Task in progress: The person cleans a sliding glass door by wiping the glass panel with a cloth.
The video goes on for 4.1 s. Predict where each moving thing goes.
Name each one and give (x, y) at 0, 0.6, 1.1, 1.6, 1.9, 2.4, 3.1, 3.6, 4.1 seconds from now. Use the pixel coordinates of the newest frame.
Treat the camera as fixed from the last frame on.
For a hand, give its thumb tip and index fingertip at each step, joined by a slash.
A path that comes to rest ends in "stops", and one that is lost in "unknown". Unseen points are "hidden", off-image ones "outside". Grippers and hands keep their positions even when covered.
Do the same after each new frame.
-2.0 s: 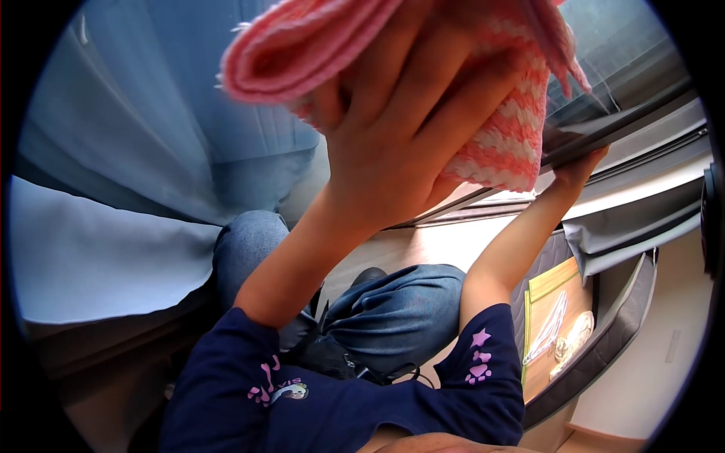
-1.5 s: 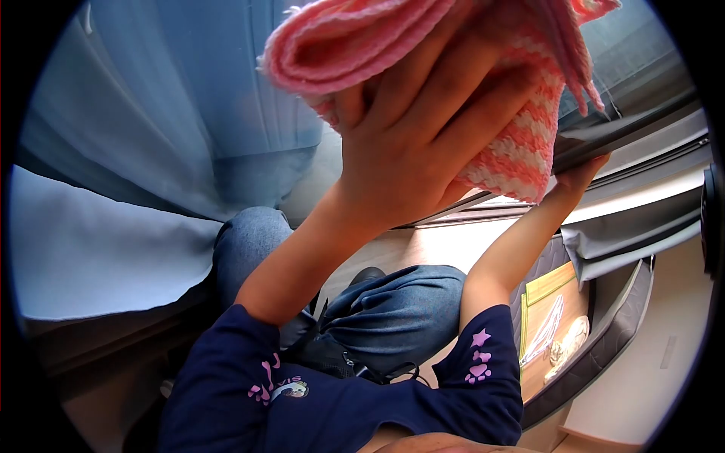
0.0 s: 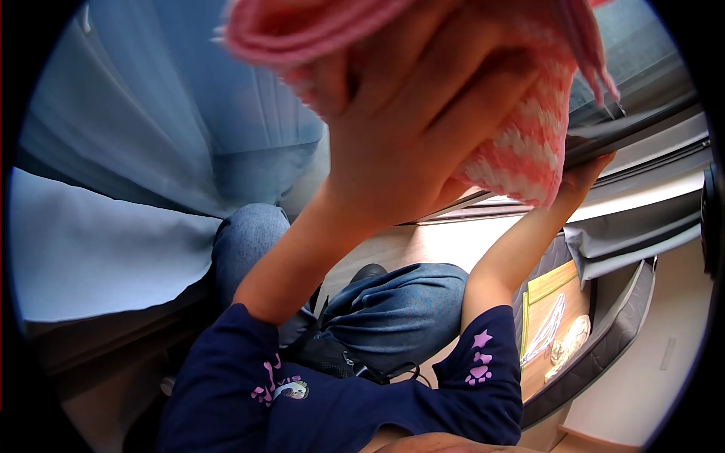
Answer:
pink and white striped cloth: (436, 68) (507, 137) (290, 39) (367, 50) (320, 53) (327, 75) (362, 71) (371, 67) (377, 77)
left hand: (477, 132)/(497, 104) (521, 161)/(546, 137) (332, 49)/outside (478, 115)/(507, 39) (386, 21)/outside (371, 20)/outside (438, 41)/outside (436, 53)/outside (451, 53)/outside
right hand: (594, 168)/(583, 151) (606, 152)/(577, 139) (611, 155)/(581, 137) (613, 153)/(583, 135) (618, 157)/(587, 140) (612, 156)/(589, 144) (617, 150)/(592, 133) (614, 156)/(586, 144) (619, 156)/(587, 137)

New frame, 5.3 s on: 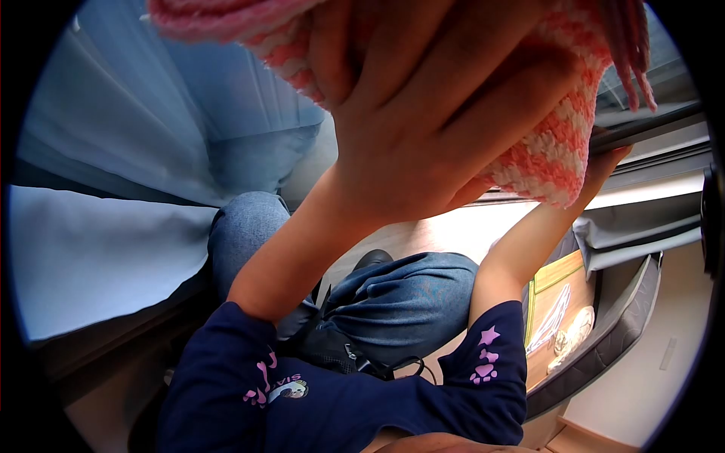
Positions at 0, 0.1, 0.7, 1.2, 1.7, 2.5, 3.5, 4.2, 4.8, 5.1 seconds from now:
pink and white striped cloth: (442, 66) (441, 66) (447, 65) (459, 70) (466, 81) (472, 87) (479, 88) (493, 95) (508, 103) (505, 103)
left hand: (516, 73)/outside (519, 73)/outside (522, 83)/(544, 10) (533, 105)/(557, 37) (533, 114)/(557, 57) (533, 131)/(558, 81) (538, 151)/(566, 107) (539, 151)/(565, 111) (541, 154)/(567, 118) (541, 140)/(566, 108)
right hand: (629, 160)/(601, 137) (630, 160)/(602, 136) (629, 159)/(602, 131) (628, 154)/(602, 124) (626, 140)/(602, 109) (634, 119)/(615, 92) (636, 122)/(620, 90) (630, 135)/(615, 93) (620, 151)/(604, 118) (616, 159)/(599, 131)

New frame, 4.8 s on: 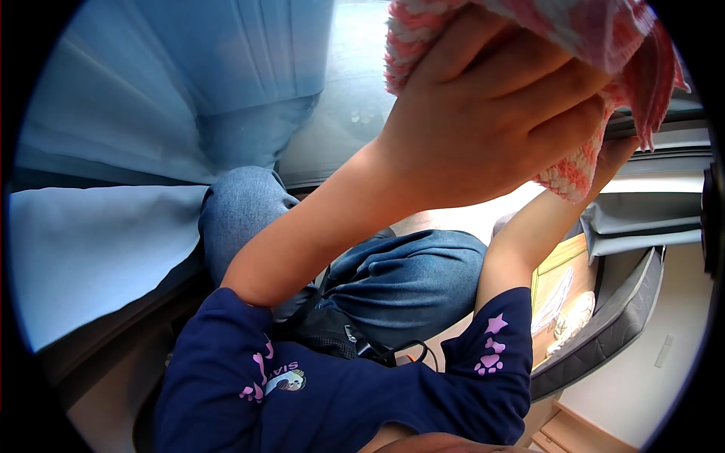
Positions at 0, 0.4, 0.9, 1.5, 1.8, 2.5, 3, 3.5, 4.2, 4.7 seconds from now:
pink and white striped cloth: (538, 68) (534, 68) (157, 4) (531, 21) outside hidden outside (530, 39) outside hidden
left hand: (574, 131)/(607, 94) (573, 115)/(606, 82) (399, 62)/outside (558, 88)/(601, 58) unknown
right hand: (640, 139)/(625, 102) (636, 147)/(619, 115) (616, 123)/(605, 117) (643, 140)/(622, 116) (640, 138)/(615, 105) (635, 139)/(617, 112) (628, 126)/(610, 107) (630, 123)/(617, 111) (636, 145)/(612, 125) (641, 163)/(611, 136)

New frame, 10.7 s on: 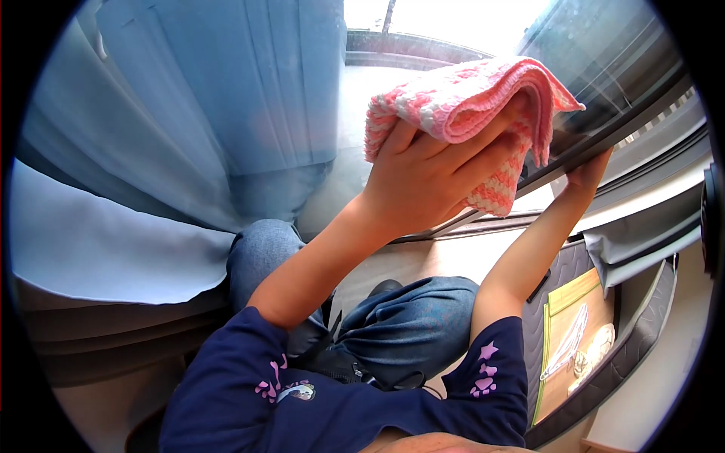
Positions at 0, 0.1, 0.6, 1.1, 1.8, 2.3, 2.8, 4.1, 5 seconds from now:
pink and white striped cloth: (470, 122) (473, 126) (484, 140) (483, 145) (330, 66) (330, 63) (276, 72) (478, 128) (468, 111)
left hand: (470, 173)/(506, 145) (469, 177)/(506, 149) (469, 185)/(511, 164) (469, 183)/(510, 163) (420, 123)/(430, 58) (395, 102)/(404, 35) (384, 46)/outside (477, 172)/(515, 132) (471, 161)/(507, 122)
right hand: (614, 152)/(580, 141) (613, 149)/(578, 140) (605, 148)/(592, 138) (600, 154)/(594, 149) (592, 157)/(583, 156) (601, 154)/(586, 149) (612, 152)/(591, 143) (612, 154)/(576, 155) (592, 159)/(585, 162)

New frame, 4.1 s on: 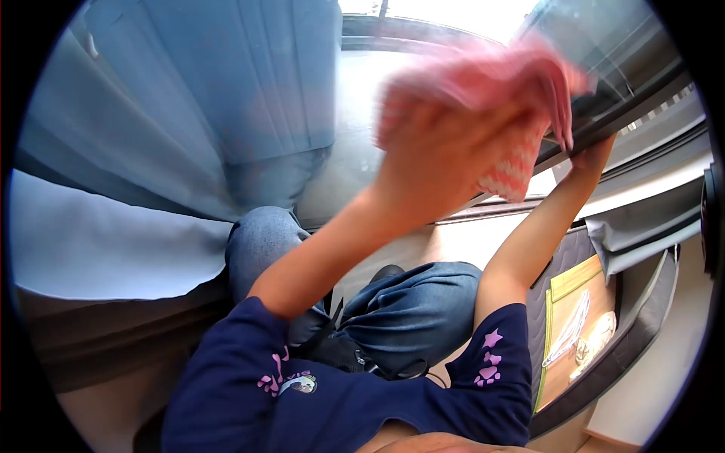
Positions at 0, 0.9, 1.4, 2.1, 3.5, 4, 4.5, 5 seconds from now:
pink and white striped cloth: (481, 108) (470, 90) (304, 56) (434, 64) (405, 67) (471, 97) (394, 59) (359, 49)
left hand: (481, 153)/(521, 111) (474, 141)/(512, 101) (468, 137)/(470, 89) (473, 131)/(494, 82) (466, 130)/(484, 75) (476, 148)/(499, 109) (455, 121)/(481, 63) (449, 111)/(479, 54)
right hand: (617, 140)/(580, 139) (595, 145)/(588, 148) (614, 146)/(591, 132) (616, 142)/(584, 129) (615, 138)/(581, 127) (614, 139)/(585, 132) (615, 139)/(592, 126) (616, 137)/(578, 130)

